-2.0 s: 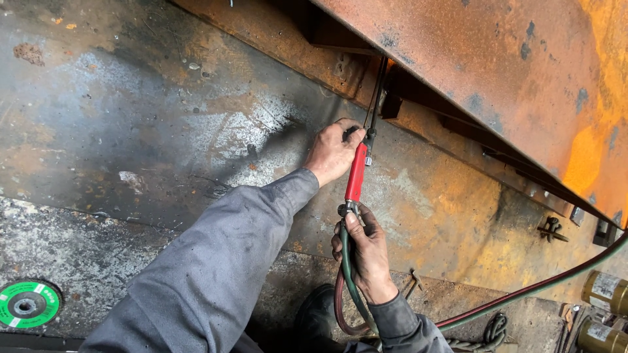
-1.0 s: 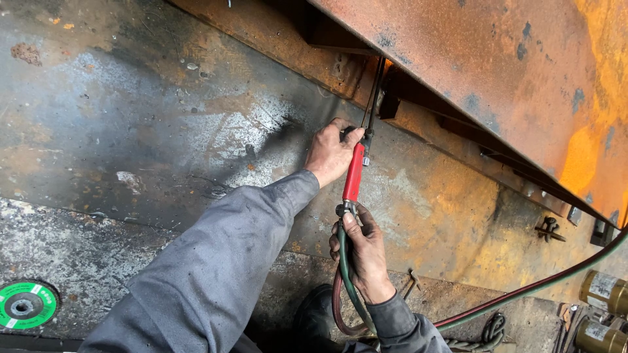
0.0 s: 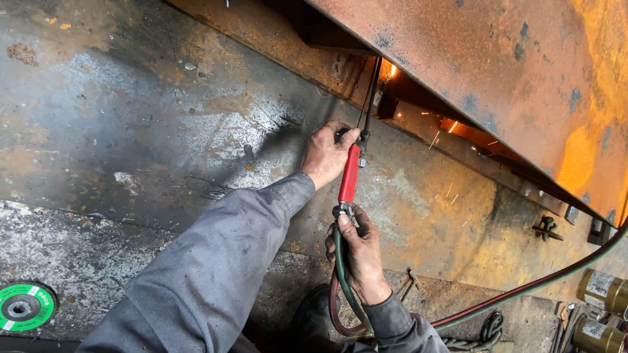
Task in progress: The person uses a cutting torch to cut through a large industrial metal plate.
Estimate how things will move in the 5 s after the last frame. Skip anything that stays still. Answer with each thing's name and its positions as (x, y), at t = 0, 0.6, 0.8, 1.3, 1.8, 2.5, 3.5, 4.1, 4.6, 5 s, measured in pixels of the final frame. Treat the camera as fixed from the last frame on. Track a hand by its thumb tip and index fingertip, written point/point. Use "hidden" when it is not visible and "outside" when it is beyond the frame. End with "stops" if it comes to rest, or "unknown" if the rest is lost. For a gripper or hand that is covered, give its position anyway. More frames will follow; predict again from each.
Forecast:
left hand: (357, 132)/(340, 127) (355, 132)/(344, 134) (353, 132)/(344, 135) (352, 133)/(341, 133) (351, 134)/(343, 138) (351, 134)/(340, 134) (353, 136)/(344, 140) stops

